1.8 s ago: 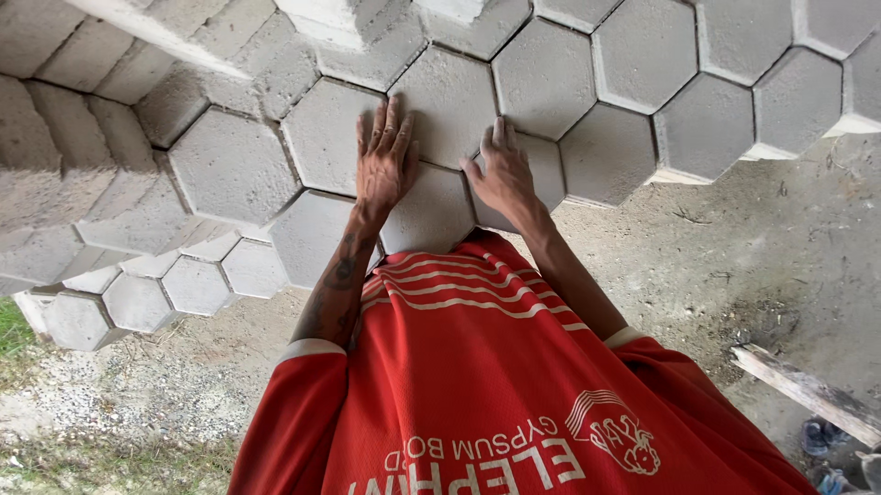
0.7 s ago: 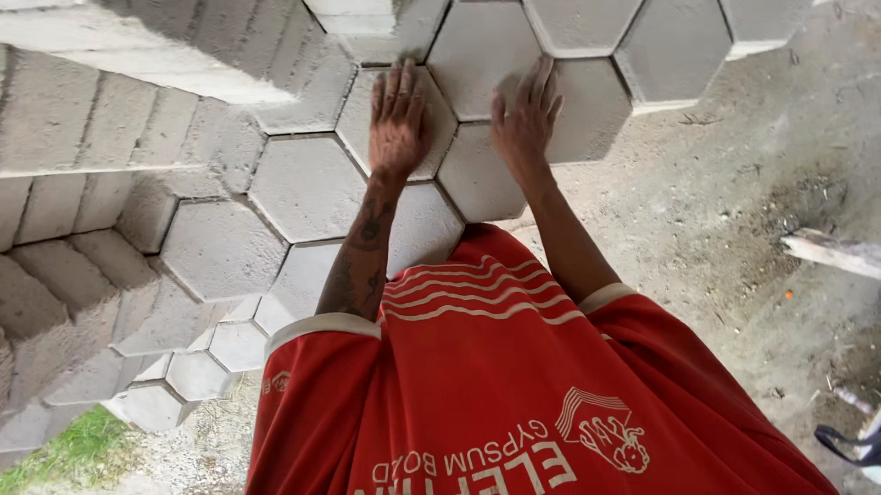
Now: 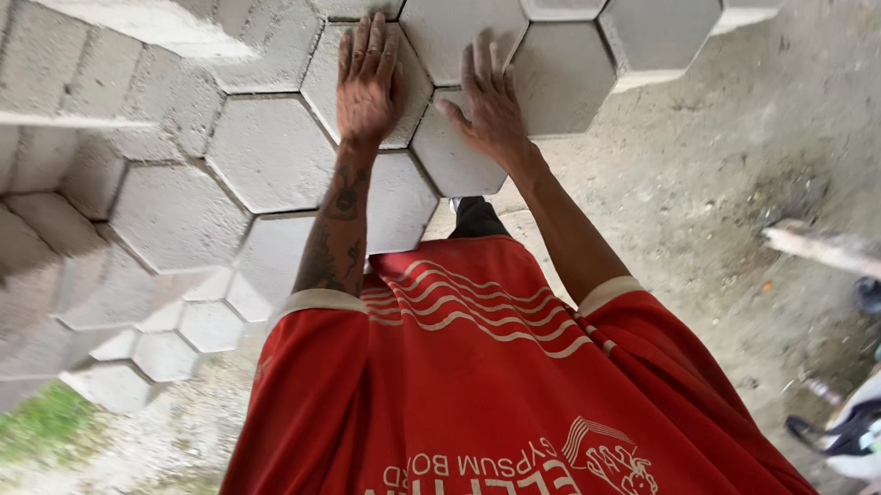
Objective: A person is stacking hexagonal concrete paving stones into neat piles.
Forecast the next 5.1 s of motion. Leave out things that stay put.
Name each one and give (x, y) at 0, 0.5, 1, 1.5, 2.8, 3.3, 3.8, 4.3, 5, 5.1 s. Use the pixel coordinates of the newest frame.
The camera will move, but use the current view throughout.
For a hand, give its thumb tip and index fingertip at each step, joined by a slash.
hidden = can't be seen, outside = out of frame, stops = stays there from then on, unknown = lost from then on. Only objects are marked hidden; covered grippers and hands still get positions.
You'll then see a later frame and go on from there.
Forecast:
left hand: (397, 61)/(393, 24) (382, 100)/(366, 69) (392, 91)/(372, 65) (405, 87)/(386, 60) (513, 79)/(524, 37) (507, 119)/(501, 84) (510, 132)/(506, 101) (516, 115)/(502, 88) (531, 105)/(515, 81) (520, 114)/(507, 91)
right hand: (442, 98)/(473, 40) (431, 33)/outside (467, 101)/(477, 44) (516, 78)/(545, 30) (592, 116)/(600, 78) (572, 138)/(584, 101) (546, 131)/(567, 88) (583, 84)/(601, 34) (565, 93)/(573, 37) (569, 90)/(575, 39)

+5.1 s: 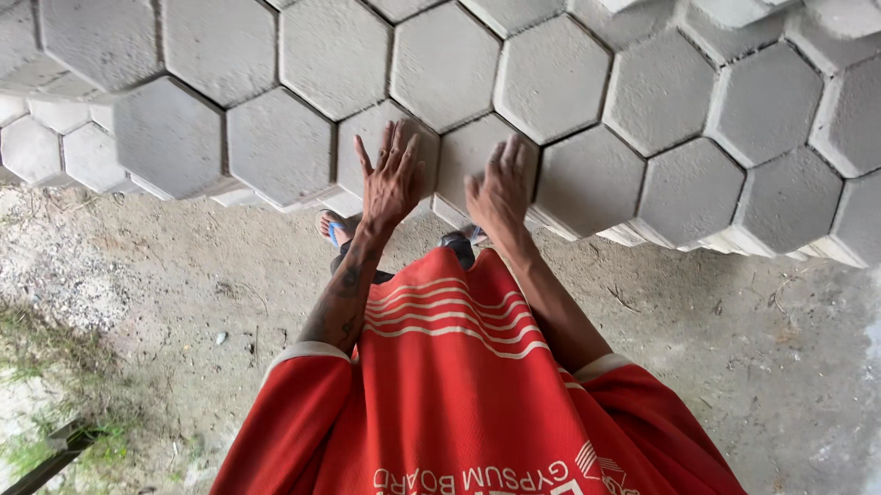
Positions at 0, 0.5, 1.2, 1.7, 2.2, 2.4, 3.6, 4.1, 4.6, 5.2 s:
left hand: (419, 163)/(417, 135) (269, 131)/(267, 103) (238, 86)/(256, 58) (240, 50)/(259, 22) (232, 43)/(246, 28) (240, 50)/(254, 32) (84, 36)/(90, 15) (77, 35)/(87, 19) (79, 41)/(80, 16) outside
right hand: (470, 176)/(501, 144) (324, 160)/(374, 136) (289, 127)/(359, 148) (299, 71)/(362, 71) (286, 64)/(350, 43) (293, 66)/(356, 48) (239, 99)/(294, 94) (166, 64)/(215, 35) (154, 60)/(208, 32) outside

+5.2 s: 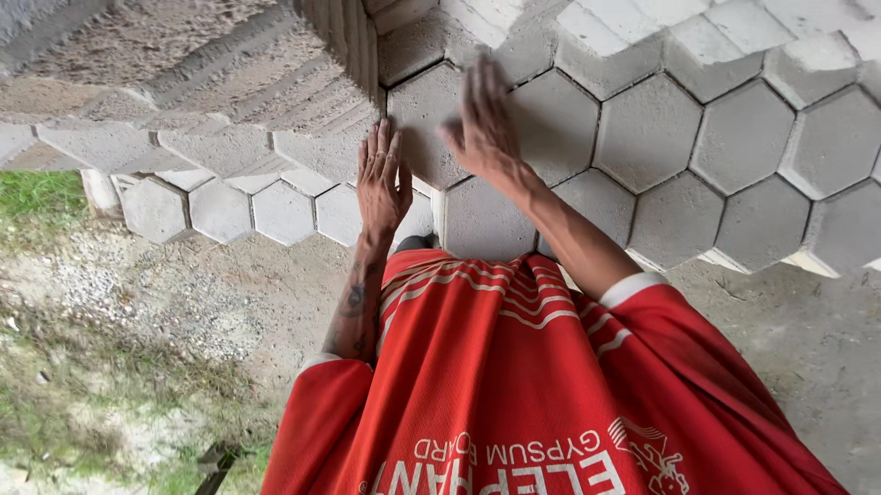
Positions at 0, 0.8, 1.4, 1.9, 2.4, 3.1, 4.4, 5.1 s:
left hand: (400, 159)/(398, 129) (388, 164)/(382, 131) (364, 176)/(352, 144) (358, 179)/(350, 150) (373, 182)/(377, 146) (375, 173)/(380, 143) (418, 133)/(426, 102) (394, 147)/(403, 119)
right hand: (445, 119)/(470, 67) (395, 67)/(408, 27) (393, 109)/(376, 78) (397, 167)/(384, 126) (427, 157)/(433, 114) (413, 208)/(394, 167) (472, 102)/(508, 65) (420, 63)/(431, 17)

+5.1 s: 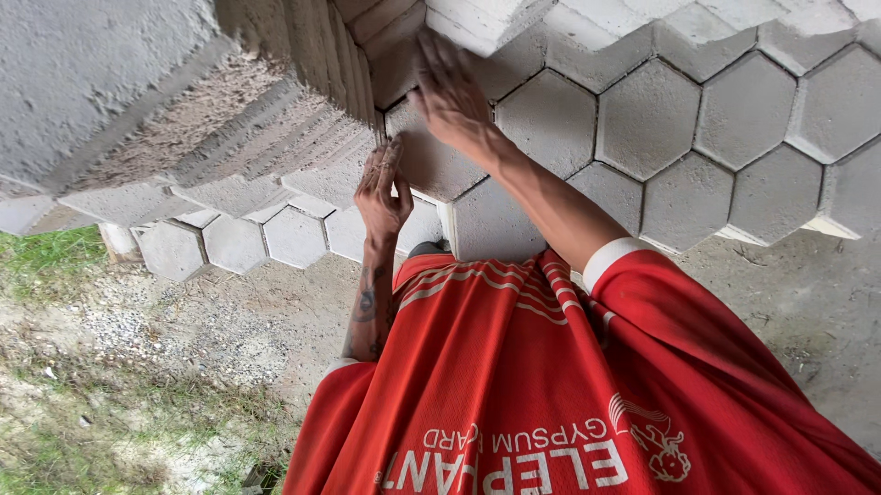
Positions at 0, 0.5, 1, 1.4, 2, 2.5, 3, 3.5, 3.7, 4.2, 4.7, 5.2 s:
left hand: (394, 172)/(400, 144) (444, 159)/(449, 136) (462, 150)/(464, 124) (569, 201)/(576, 175) (616, 240)/(626, 212) (641, 222)/(642, 200) (650, 224)/(640, 202) (647, 227)/(641, 205) (641, 227)/(636, 206) (637, 231)/(633, 209) (651, 241)/(644, 209) (731, 230)/(733, 205)
right hand: (409, 87)/(415, 41) (495, 112)/(532, 65) (551, 190)/(585, 159) (600, 235)/(637, 204) (662, 272)/(709, 253) (683, 262)/(702, 232) (700, 201)/(710, 167) (709, 195)/(703, 177) (699, 205)/(704, 185) (668, 248)/(664, 224) (706, 269)/(705, 253) (789, 235)/(800, 204)

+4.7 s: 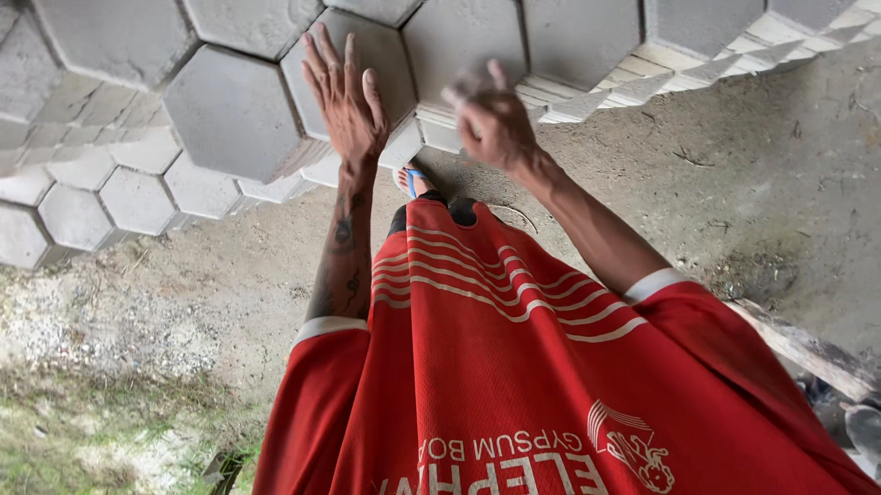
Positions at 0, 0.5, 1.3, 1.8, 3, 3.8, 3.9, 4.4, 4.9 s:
left hand: (368, 75)/(351, 34) (489, 51)/(481, 15) (550, 29)/outside (569, 54)/(551, 13) (627, 7)/outside outside outside outside outside
right hand: (461, 106)/(449, 82) (561, 42)/outside (614, 92)/(601, 50) (639, 97)/(649, 41) (748, 55)/(725, 23) (839, 53)/(824, 19) (856, 6)/outside (851, 60)/(856, 52) outside

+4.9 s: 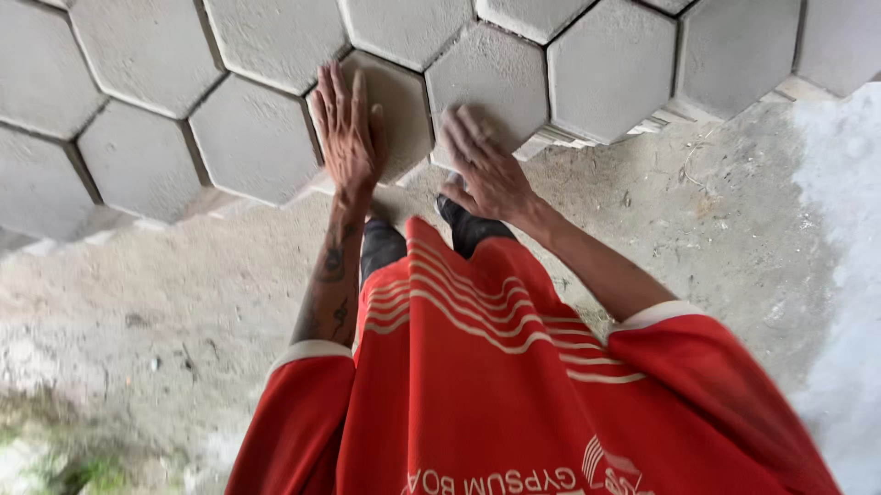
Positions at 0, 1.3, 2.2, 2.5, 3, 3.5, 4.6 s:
left hand: (378, 99)/(359, 63) (399, 110)/(357, 67) (667, 20)/outside (721, 12)/outside outside outside (793, 2)/outside
right hand: (446, 171)/(449, 117) (483, 209)/(490, 161) (740, 52)/outside (739, 43)/outside outside outside (814, 46)/(843, 17)

